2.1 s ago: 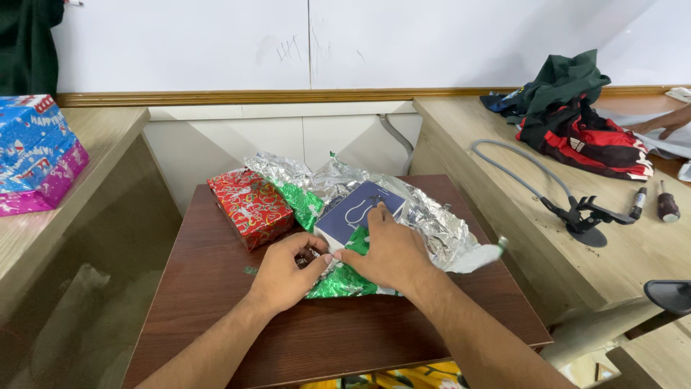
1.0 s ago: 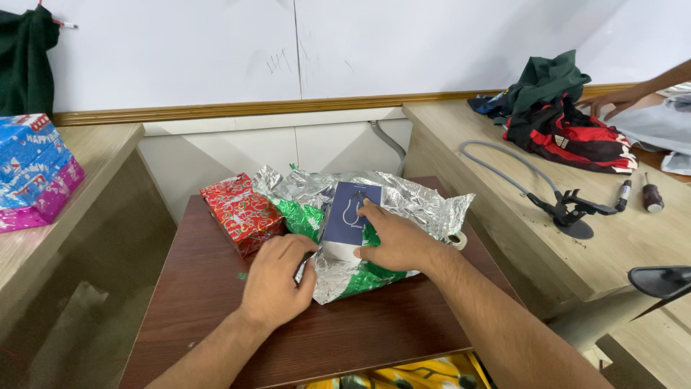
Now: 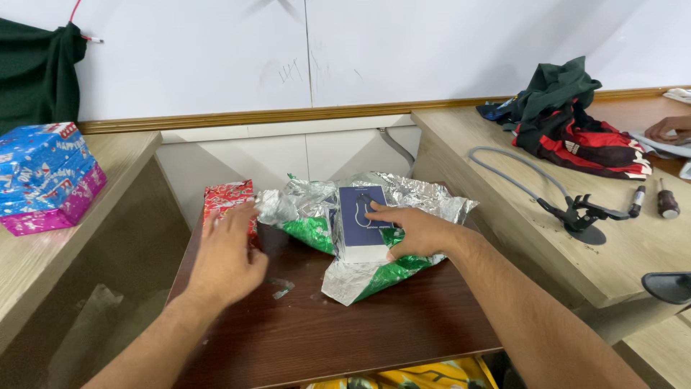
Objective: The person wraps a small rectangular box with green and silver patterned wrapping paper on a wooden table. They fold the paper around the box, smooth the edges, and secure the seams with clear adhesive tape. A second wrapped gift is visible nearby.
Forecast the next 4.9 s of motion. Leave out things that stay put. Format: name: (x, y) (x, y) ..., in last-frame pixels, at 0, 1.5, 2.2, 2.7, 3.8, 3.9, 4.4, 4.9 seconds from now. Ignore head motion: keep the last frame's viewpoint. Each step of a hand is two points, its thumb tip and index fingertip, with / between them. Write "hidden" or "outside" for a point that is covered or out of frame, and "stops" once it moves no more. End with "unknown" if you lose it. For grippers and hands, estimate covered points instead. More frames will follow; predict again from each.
blue and white product box: (363, 221) (366, 224) (369, 221) (381, 220) stops
green and silver wrapping paper: (365, 229) (358, 233) (355, 231) (356, 224) (382, 243) (382, 243) (381, 240) (360, 222)
left hand: (253, 251)/(253, 207) (358, 285)/(360, 243) (365, 299)/(382, 238) (436, 290)/(419, 268) (436, 344)/(439, 332) (440, 319)/(447, 302) (355, 237)/(340, 208) (326, 214)/(326, 209)
right hand: (394, 261)/(366, 215) (431, 212)/(434, 210) (448, 213)/(455, 193) (443, 210)/(448, 202) (455, 192)/(464, 189) (456, 192)/(466, 193) (458, 214)/(470, 196) (413, 220)/(414, 190)

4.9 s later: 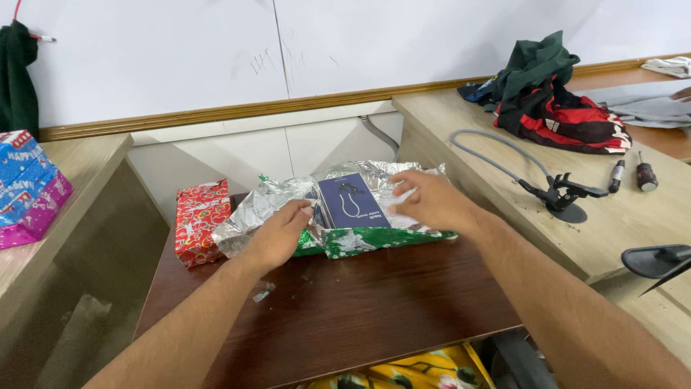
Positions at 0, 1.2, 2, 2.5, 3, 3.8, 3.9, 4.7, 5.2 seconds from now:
green and silver wrapping paper: (343, 216) (343, 220) (344, 221) (339, 225) (342, 223) (341, 224) (340, 223) (348, 220) (357, 219)
left hand: (308, 210)/(308, 204) (308, 250)/(307, 235) (318, 268)/(300, 256) (311, 278)/(289, 267) (317, 271)/(307, 220) (306, 250)/(297, 229) (294, 230)/(280, 208) (255, 203)/(243, 185) (256, 179)/(253, 171)
right hand: (396, 211)/(396, 181) (338, 248)/(359, 203) (357, 234)/(375, 186) (356, 239)/(372, 192) (357, 254)/(362, 203) (358, 250)/(363, 207) (354, 250)/(364, 206) (357, 248)/(361, 207) (346, 251)/(362, 207)

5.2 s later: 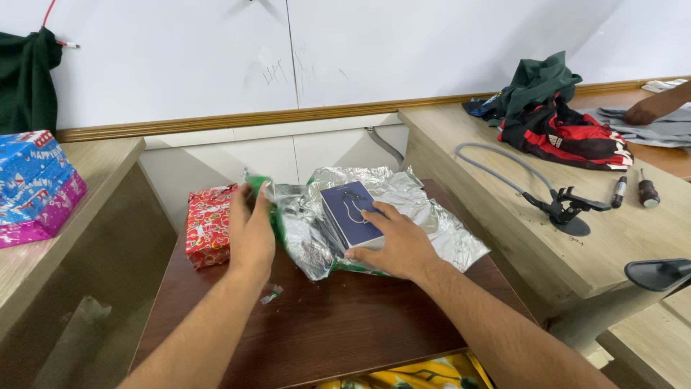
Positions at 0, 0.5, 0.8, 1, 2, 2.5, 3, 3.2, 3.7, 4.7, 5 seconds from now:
blue and white product box: (354, 217) (352, 209) (346, 212) (343, 212) hidden hidden (348, 209) (344, 209) (343, 210) (341, 210) (342, 217)
green and silver wrapping paper: (362, 225) (358, 221) (357, 221) (345, 219) (372, 218) (377, 220) (380, 223) (376, 224) (365, 215) (371, 224) (365, 230)
left hand: (264, 183)/(261, 175) (312, 239)/(281, 204) (325, 250)/(301, 222) (326, 258)/(311, 239) (344, 221)/(335, 202) (359, 240)/(354, 213) (373, 272)/(357, 227) (373, 282)/(356, 230) (373, 287)/(356, 231) (349, 238)/(342, 217) (328, 229)/(320, 212)
right hand: (350, 257)/(367, 213) (358, 244)/(361, 212) (359, 247)/(359, 217) (361, 247)/(358, 217) (365, 256)/(355, 237) (378, 239)/(374, 223) (383, 231)/(381, 215) (379, 236)/(385, 202) (382, 202)/(391, 177) (368, 209)/(367, 209) (356, 220)/(356, 231)

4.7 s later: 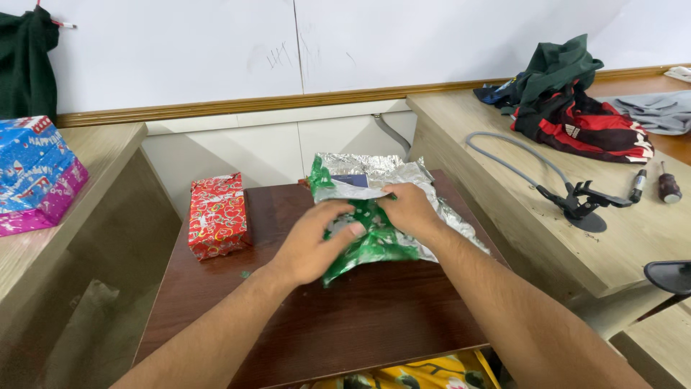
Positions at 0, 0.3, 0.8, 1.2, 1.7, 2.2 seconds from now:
blue and white product box: (351, 202) (351, 208) (353, 208) (358, 220) (366, 236) (361, 250)
green and silver wrapping paper: (380, 216) (374, 223) (372, 221) (373, 242) (361, 266) (360, 272)
left hand: (359, 231)/(352, 209) (337, 221)/(328, 203) (347, 236)/(337, 209) (333, 252)/(342, 220) (332, 255)/(343, 222) (324, 258)/(342, 227)
right hand: (377, 201)/(376, 201) (365, 212)/(365, 223) (358, 201)/(366, 194) (390, 192)/(390, 181) (401, 197)/(408, 176) (406, 177)/(400, 199)

